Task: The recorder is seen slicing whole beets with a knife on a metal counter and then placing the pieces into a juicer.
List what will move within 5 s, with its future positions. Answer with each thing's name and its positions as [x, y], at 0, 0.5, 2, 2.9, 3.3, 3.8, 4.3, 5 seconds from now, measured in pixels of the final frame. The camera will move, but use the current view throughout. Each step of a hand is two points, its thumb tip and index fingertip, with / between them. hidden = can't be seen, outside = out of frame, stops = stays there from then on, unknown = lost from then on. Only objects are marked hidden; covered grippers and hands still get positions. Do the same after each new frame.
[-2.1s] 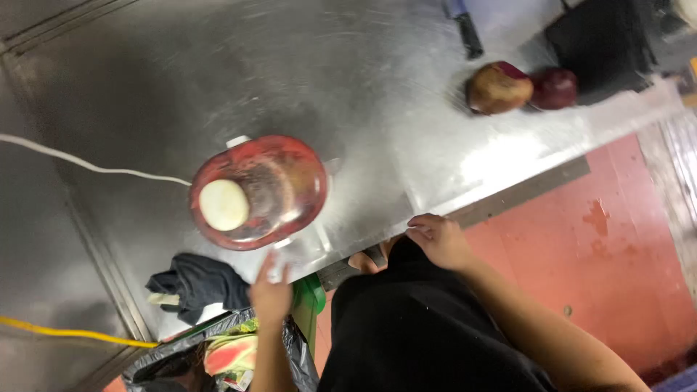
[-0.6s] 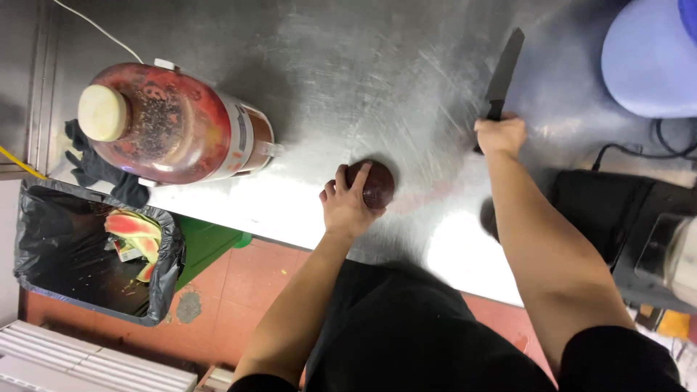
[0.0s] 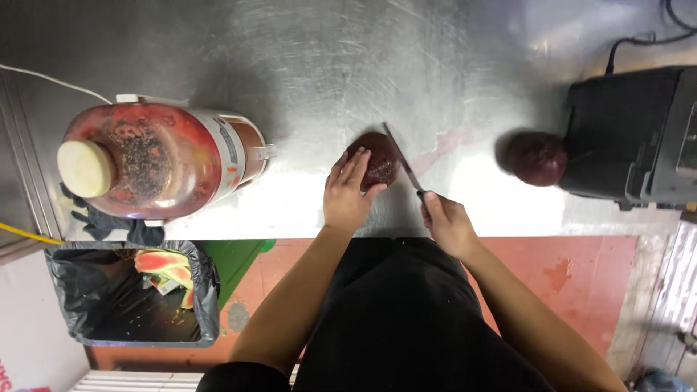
large beet with brownish skin: [374, 160] [376, 159] [372, 163] [363, 161] [363, 165] [367, 170] [383, 176] [374, 182]
black-handled kitchen knife: [407, 169] [393, 161] [385, 170] [371, 176] [370, 181] [374, 188] [380, 181] [379, 195]
left hand: [385, 187]/[368, 152] [384, 189]/[371, 157] [374, 190]/[358, 158] [366, 186]/[351, 155] [367, 189]/[350, 160] [367, 191]/[349, 163] [384, 201]/[368, 174] [373, 203]/[361, 174]
right hand: [431, 190]/[426, 221] [406, 183]/[410, 211] [400, 199]/[404, 231] [391, 203]/[394, 232] [385, 199]/[390, 226] [380, 196]/[388, 215] [385, 217]/[397, 224] [392, 234]/[400, 242]

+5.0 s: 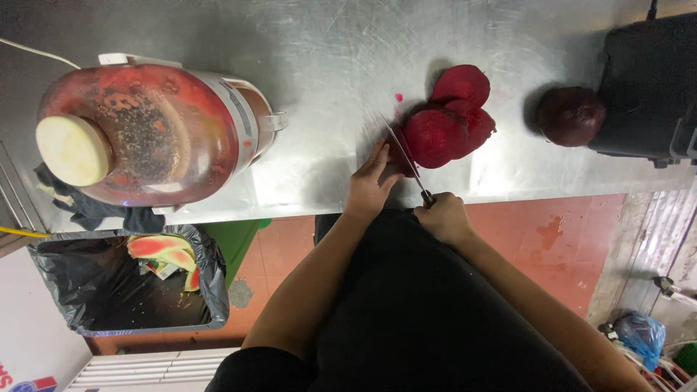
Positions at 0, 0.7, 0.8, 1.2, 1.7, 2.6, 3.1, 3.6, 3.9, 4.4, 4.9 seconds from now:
large beet with brownish skin: [403, 152] [405, 157] [405, 157] [424, 154] [429, 162] [440, 151] [435, 158] [439, 157] [446, 153] [448, 153] [446, 166]
black-handled kitchen knife: [412, 167] [414, 169] [414, 175] [432, 171] [430, 182] [450, 164] [438, 177] [441, 176] [444, 176] [443, 177] [457, 198]
left hand: [401, 176]/[387, 144] [405, 174]/[393, 146] [402, 174]/[392, 147] [404, 173]/[394, 146] [447, 111]/[438, 84] [482, 93]/[471, 62] [466, 114]/[463, 79] [463, 115]/[462, 81] [467, 110]/[471, 74] [467, 109]/[472, 71] [449, 173]/[457, 143]
right hand: [421, 208]/[429, 215] [422, 211]/[429, 223] [417, 212]/[428, 223] [438, 220]/[450, 229] [448, 210]/[452, 213] [472, 194]/[481, 198] [455, 207]/[462, 208] [454, 198]/[459, 193] [452, 194]/[450, 183] [461, 188]/[455, 178] [470, 213]/[480, 206]

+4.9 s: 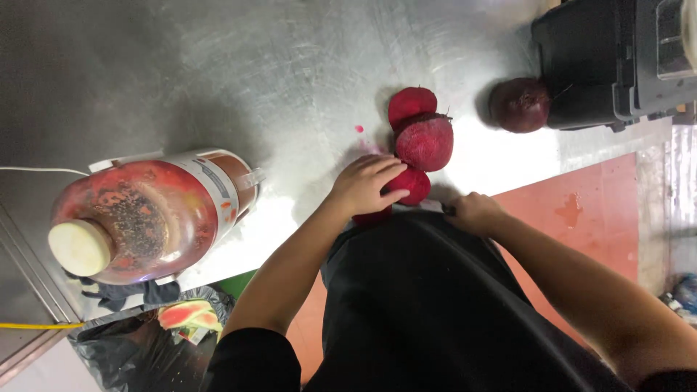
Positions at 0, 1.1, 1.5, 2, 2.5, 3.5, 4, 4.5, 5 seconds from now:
large beet with brownish skin: [403, 185] [357, 172] [359, 170] [356, 168] [352, 170] [345, 171] [334, 165] [370, 205] [372, 207]
black-handled kitchen knife: [431, 206] [445, 177] [389, 165] [386, 178] [375, 180] [358, 171] [369, 155] [408, 174] [396, 190]
left hand: [406, 192]/[405, 164] [353, 183]/[340, 172] [350, 187]/[339, 175] [348, 186]/[337, 175] [346, 184]/[336, 174] [342, 188]/[332, 180] [331, 175]/[321, 165] [371, 224]/[359, 189] [369, 218]/[357, 203]
right hand: [446, 217]/[455, 208] [451, 218]/[468, 222] [402, 204]/[413, 211] [391, 206]/[404, 211] [386, 197]/[401, 201] [386, 200]/[393, 191] [393, 196]/[403, 197] [430, 208]/[444, 214] [418, 222]/[433, 225]

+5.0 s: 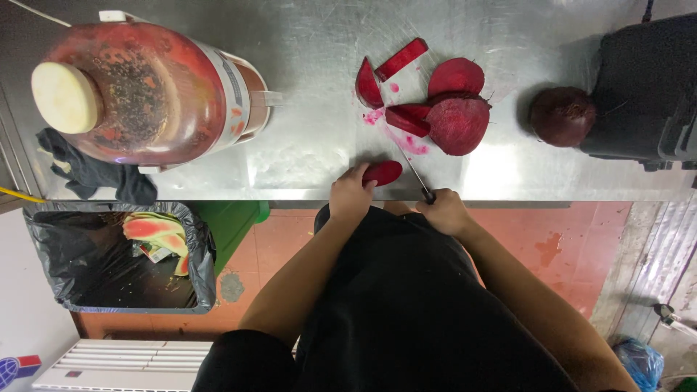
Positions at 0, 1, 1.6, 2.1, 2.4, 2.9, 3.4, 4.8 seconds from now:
large beet with brownish skin: [381, 173] [354, 151] [349, 144] [339, 143] [445, 116] [476, 128] [467, 137] [458, 162]
black-handled kitchen knife: [411, 166] [376, 166] [363, 158] [370, 152] [491, 163] [503, 174] [509, 97] [475, 177]
left hand: [374, 183]/[367, 164] [346, 166]/[346, 146] [345, 154]/[339, 149] [338, 146]/[327, 141] [417, 144]/[407, 118] [468, 153]/[487, 94] [462, 165]/[460, 102] [440, 184]/[437, 157]
right hand: [421, 205]/[435, 213] [382, 189]/[395, 197] [380, 195]/[396, 203] [387, 192]/[399, 196] [466, 202]/[472, 214] [490, 213]/[496, 225] [472, 159]/[492, 125] [473, 214]/[480, 224]

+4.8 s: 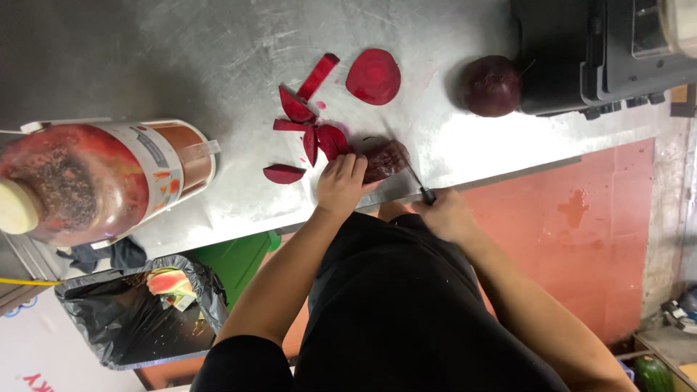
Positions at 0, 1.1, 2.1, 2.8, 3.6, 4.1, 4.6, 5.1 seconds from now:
large beet with brownish skin: [382, 160] [372, 162] [373, 167] [372, 160] [364, 150] [378, 68] [258, 74] [206, 214]
black-handled kitchen knife: [411, 168] [395, 173] [389, 177] [388, 177] [387, 163] [448, 133] [357, 206] [314, 178]
left hand: [376, 184]/[360, 162] [377, 191]/[361, 171] [375, 193]/[359, 170] [379, 182]/[360, 153] [365, 167]/[345, 143] [387, 86]/[380, 17] [295, 93]/[222, 44] [230, 213]/[190, 201]
right hand: [418, 204]/[430, 210] [410, 212]/[419, 218] [399, 215]/[412, 221] [402, 216]/[417, 223] [401, 202]/[411, 201] [432, 184]/[440, 193] [389, 227]/[385, 211] [325, 200]/[339, 185]

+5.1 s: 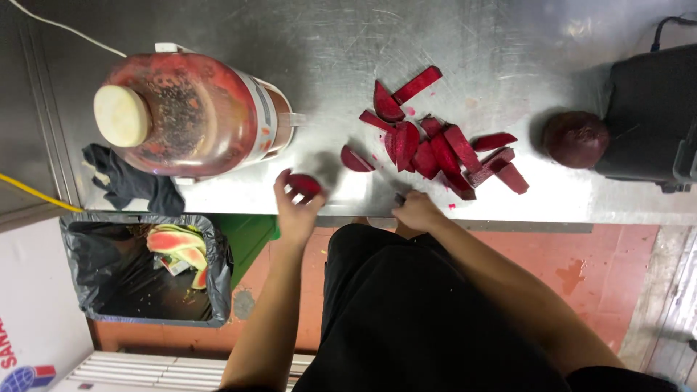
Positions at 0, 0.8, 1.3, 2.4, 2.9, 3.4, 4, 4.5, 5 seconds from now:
large beet with brownish skin: [303, 186] [369, 150] [359, 155] [352, 159] [353, 167] [441, 125] stops
black-handled kitchen knife: [389, 186] [401, 162] [377, 164] [368, 180] [365, 178] [464, 189] [577, 261] [679, 270] [648, 237]
dark purple beet: [575, 139] [575, 139] [575, 139] [575, 139] [575, 139] [575, 139] [575, 139] [587, 142] [566, 111]
left hand: [324, 193]/[288, 169] [367, 160]/[364, 139] [343, 163]/[346, 153] [342, 167]/[339, 156] [343, 172]/[344, 161] [396, 181]/[404, 171] outside [625, 171]/[663, 107] [619, 137]/[630, 66]
right hand: [394, 210]/[409, 200] [399, 199]/[409, 205] [377, 204]/[386, 209] [366, 206]/[376, 213] [371, 210]/[380, 212] [438, 231]/[449, 246] [553, 269]/[561, 279] [625, 290]/[632, 312] [600, 268]/[611, 286]

